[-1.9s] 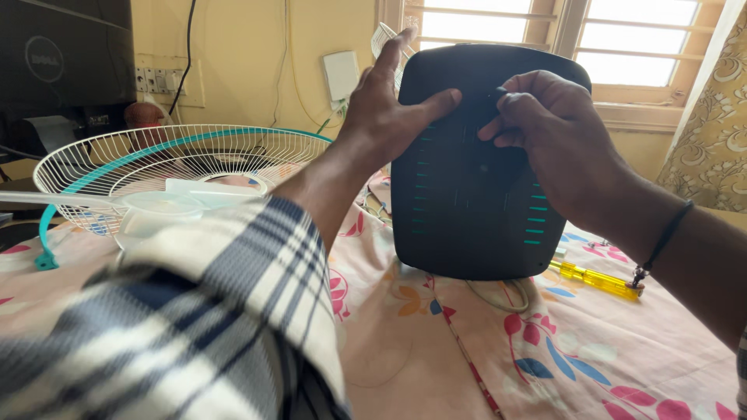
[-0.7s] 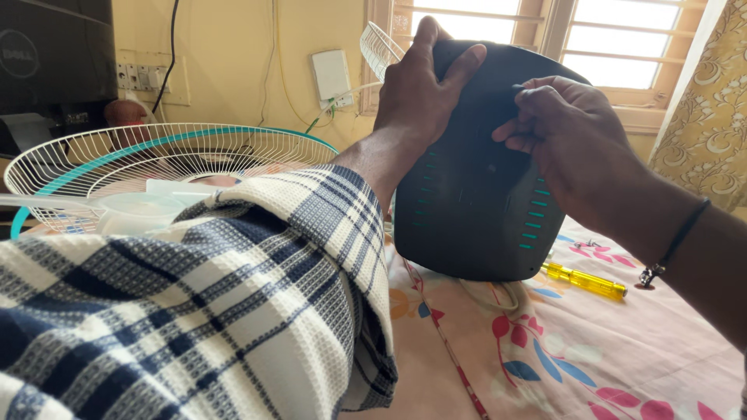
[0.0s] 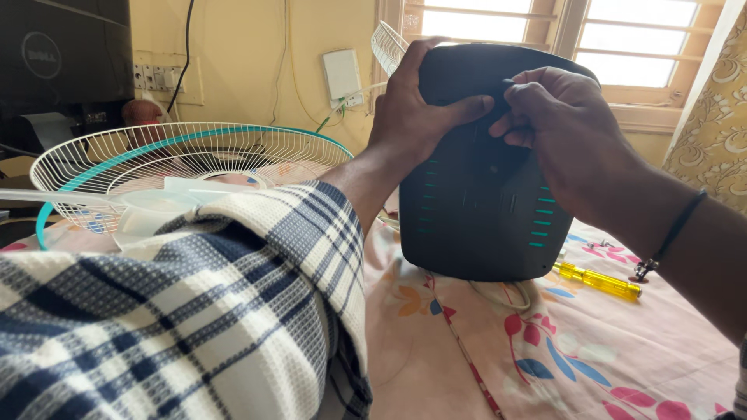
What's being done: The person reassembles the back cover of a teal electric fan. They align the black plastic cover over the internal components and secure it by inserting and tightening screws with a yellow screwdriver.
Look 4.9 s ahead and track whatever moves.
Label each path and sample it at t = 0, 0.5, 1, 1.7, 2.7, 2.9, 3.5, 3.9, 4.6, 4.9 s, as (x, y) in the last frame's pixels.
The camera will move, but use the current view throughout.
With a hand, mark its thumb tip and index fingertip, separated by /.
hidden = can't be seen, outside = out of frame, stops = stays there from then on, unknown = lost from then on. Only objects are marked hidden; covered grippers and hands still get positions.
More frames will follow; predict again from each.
yellow screwdriver: (594, 280) (594, 280) (594, 280) (594, 280) (594, 280) (594, 280) (594, 280) (594, 280) (590, 274) (606, 245)
small metal screw: (508, 82) (461, 46) (447, 60) hidden hidden hidden (422, 65) stops
left hand: (487, 110)/(452, 52) (491, 108)/(449, 57) (488, 104)/(446, 58) (492, 107)/(448, 64) (442, 71)/(443, 41) (443, 64)/(442, 45) (431, 70)/(429, 45) (429, 72)/(425, 34) (423, 73)/(420, 37) (432, 80)/(420, 41)
right hand: (511, 89)/(499, 92) (468, 58)/(464, 60) (453, 70)/(458, 70) (451, 56)/(486, 49) (449, 61)/(460, 73) (450, 62)/(459, 73) (487, 93)/(497, 102) (585, 220)/(589, 219) (588, 279)/(600, 265) (613, 247)/(615, 253)

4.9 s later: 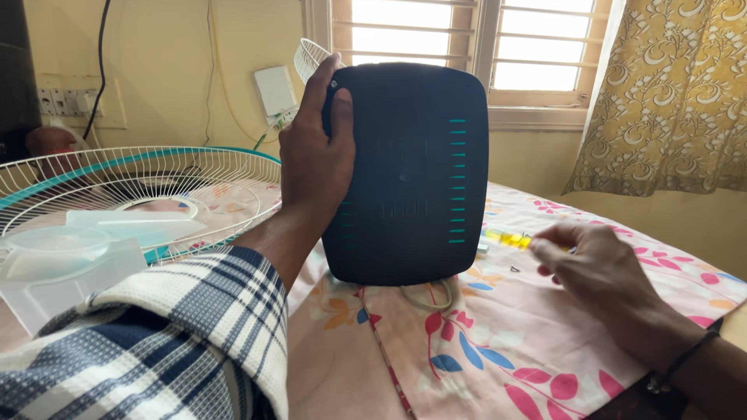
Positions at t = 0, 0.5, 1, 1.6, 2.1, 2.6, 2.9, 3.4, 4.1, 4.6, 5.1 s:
yellow screwdriver: (519, 241) (541, 137) (401, 126) (363, 93) (346, 93) (325, 74) (321, 71) (334, 66) (334, 76) (330, 77) (342, 84)
right hand: (530, 241)/(535, 247) (564, 139)/(557, 133) (432, 122)/(430, 115) (396, 82)/(391, 84) (378, 84)/(381, 74) (330, 34)/(356, 37) (330, 82)/(338, 59) (333, 20)/(369, 16) (339, 82)/(360, 66) (348, 66)/(381, 83) (352, 76)/(367, 79)

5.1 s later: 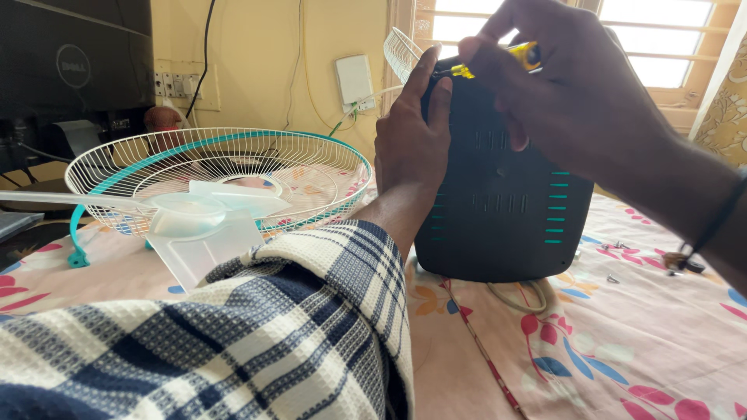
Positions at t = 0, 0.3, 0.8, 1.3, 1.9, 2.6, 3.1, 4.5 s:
yellow screwdriver: (484, 65) (479, 56) (483, 60) (482, 69) (483, 77) (472, 74) (480, 65) (468, 69)
left hand: (448, 78)/(430, 44) (446, 81)/(429, 45) (444, 81)/(427, 47) (444, 83)/(427, 47) (442, 85)/(416, 39) (440, 82)/(421, 44) (440, 81)/(424, 54) (441, 90)/(417, 47)
right hand: (481, 60)/(490, 64) (486, 46)/(496, 54) (491, 45)/(508, 45) (488, 74)/(505, 78) (465, 93)/(482, 62) (483, 64)/(498, 51) (479, 79)/(492, 70) (476, 51)/(496, 73)

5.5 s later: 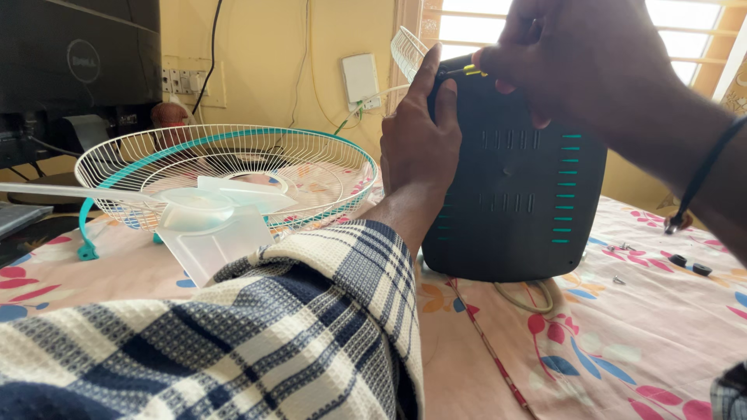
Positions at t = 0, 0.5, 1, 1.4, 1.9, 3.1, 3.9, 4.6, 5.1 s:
yellow screwdriver: (475, 70) (464, 74) (492, 51) (475, 70) (514, 72) (497, 67) (488, 54) (486, 68) (497, 57)
right hand: (485, 59)/(514, 72) (481, 81)/(493, 70) (497, 57)/(504, 54) (480, 53)/(504, 79) (526, 85)/(519, 61) (498, 74)/(497, 56) (490, 64)/(513, 54) (504, 52)/(513, 68) (497, 74)/(512, 66)

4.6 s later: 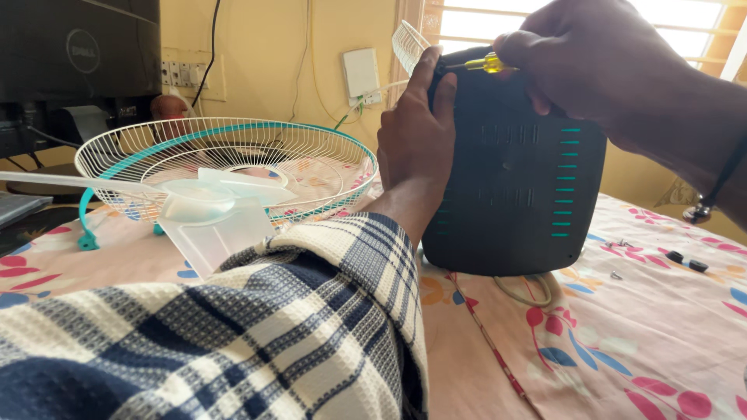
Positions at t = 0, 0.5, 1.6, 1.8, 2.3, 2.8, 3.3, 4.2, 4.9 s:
yellow screwdriver: (488, 64) (500, 53) (489, 62) (466, 67) (483, 73) (501, 61) (488, 64) (481, 69) (482, 60)
right hand: (507, 48)/(515, 65) (499, 70)/(514, 63) (475, 74)/(500, 71) (484, 67)/(514, 84) (496, 69)/(509, 74) (507, 76)/(513, 68) (507, 65)/(508, 72) (500, 57)/(512, 69) (499, 64)/(500, 57)

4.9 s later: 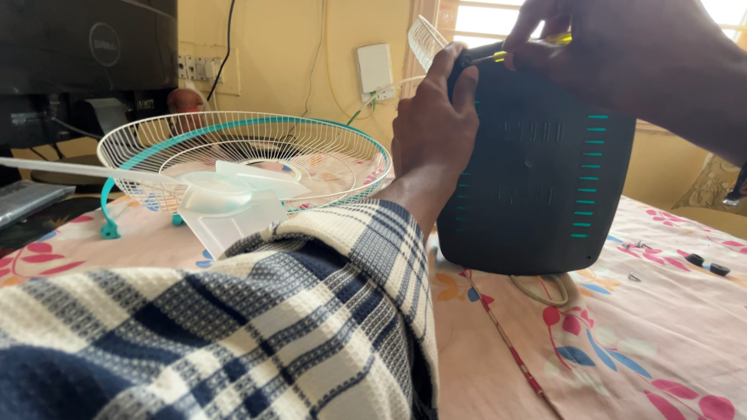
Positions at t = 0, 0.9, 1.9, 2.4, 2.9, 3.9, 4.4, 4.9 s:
yellow screwdriver: (504, 55) (514, 71) (531, 61) (511, 52) (504, 60) (505, 73) (519, 66) (484, 67)
left hand: (472, 73)/(455, 49) (471, 75)/(457, 58) stops
right hand: (522, 59)/(524, 52) (523, 55)/(526, 74) (538, 77)/(536, 50) (512, 66)/(514, 55) (523, 58)/(519, 53) (525, 83)/(531, 77) (517, 80)/(519, 62) (512, 58)/(514, 48)

